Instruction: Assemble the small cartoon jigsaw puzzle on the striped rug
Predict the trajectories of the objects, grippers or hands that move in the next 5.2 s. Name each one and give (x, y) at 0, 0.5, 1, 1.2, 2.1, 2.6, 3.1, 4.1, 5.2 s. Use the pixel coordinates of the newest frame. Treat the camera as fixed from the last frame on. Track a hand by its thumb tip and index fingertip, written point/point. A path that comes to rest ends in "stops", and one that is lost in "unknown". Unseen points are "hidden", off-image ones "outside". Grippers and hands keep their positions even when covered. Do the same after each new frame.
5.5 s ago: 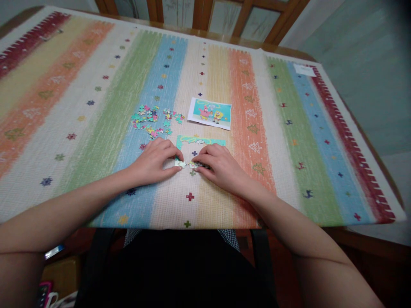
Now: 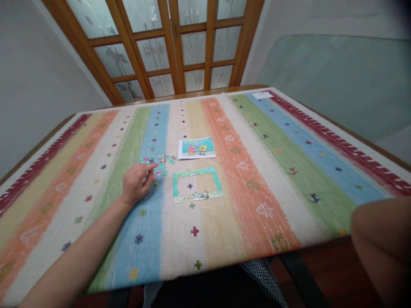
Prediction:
left hand: (153, 172)/(159, 166) (149, 169)/(154, 163) (129, 162)/(134, 156) (145, 166)/(147, 159) (160, 185)/(157, 161) (135, 162)/(136, 157) (132, 164)/(135, 158) (139, 166)/(142, 160) (134, 175)/(135, 173)

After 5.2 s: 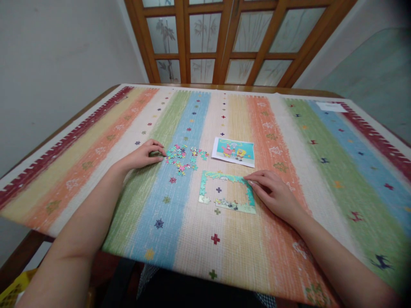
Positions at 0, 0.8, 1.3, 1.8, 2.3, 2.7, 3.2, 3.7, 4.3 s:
small jigsaw edge piece: hidden (166, 159) (170, 153) (213, 204) (211, 203) (212, 203) stops
left hand: (163, 160)/(164, 157) (168, 164)/(167, 157) (172, 156)/(169, 157) (213, 207)/(210, 205) (210, 210)/(206, 194) (213, 207)/(210, 195) (214, 204)/(210, 197) (214, 203)/(216, 203) (211, 208)/(214, 206)
right hand: (252, 183)/(244, 181) (251, 183)/(244, 181) (252, 183)/(244, 181) (224, 209)/(218, 206) stops

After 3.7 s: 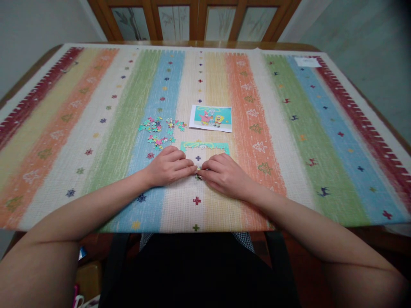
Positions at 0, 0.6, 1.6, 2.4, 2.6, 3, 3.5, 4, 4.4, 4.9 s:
left hand: (193, 170)/(195, 169) (191, 175)/(194, 173) (194, 173)/(189, 165) stops
right hand: (200, 175)/(199, 175) (201, 176)/(198, 175) (200, 174)/(198, 174) (200, 176)/(196, 175) (200, 176)/(195, 175) (200, 176)/(195, 174) (198, 176)/(194, 174) (193, 172)/(196, 171) stops

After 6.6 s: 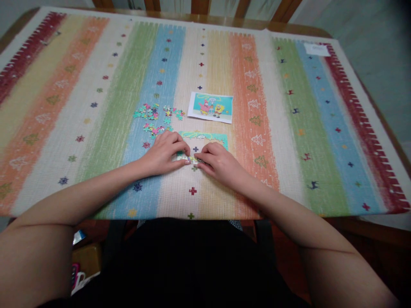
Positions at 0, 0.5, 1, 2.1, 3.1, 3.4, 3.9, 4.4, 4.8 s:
left hand: (190, 163)/(187, 155) (190, 163)/(187, 156) (190, 162)/(188, 154) (190, 163)/(191, 156) (188, 163)/(188, 158) (188, 162)/(188, 158) (187, 161)/(188, 157) (187, 167)/(195, 164) (188, 168)/(195, 166)
right hand: (195, 163)/(194, 162) (196, 163)/(197, 167) (197, 164)/(198, 165) (197, 164)/(198, 166) (197, 168)/(196, 167) (194, 163)/(196, 163) (199, 163)/(197, 160) (204, 165)/(202, 167) (202, 166)/(202, 168)

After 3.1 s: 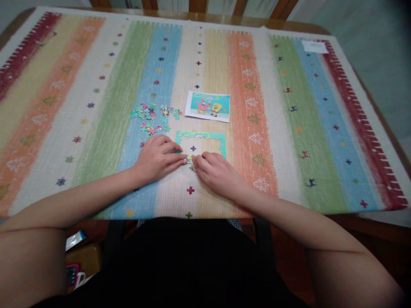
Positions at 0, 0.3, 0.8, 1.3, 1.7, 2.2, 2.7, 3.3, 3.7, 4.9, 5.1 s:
left hand: (185, 162)/(186, 158) (186, 161)/(185, 157) (185, 160)/(186, 157) (184, 166)/(193, 163) (186, 167)/(193, 165) (170, 149)/(180, 150) (171, 157)/(175, 160) (178, 162)/(187, 162) (167, 146)/(169, 150) (183, 167)/(187, 129) (183, 167)/(186, 129)
right hand: (195, 167)/(194, 166) (191, 162)/(194, 162) (197, 162)/(194, 159) (202, 164)/(200, 166) (200, 165)/(200, 167) (215, 161)/(203, 161) (228, 152)/(216, 155) (224, 166)/(216, 170) (244, 158)/(230, 163) (226, 162)/(228, 160) (226, 163)/(229, 159)

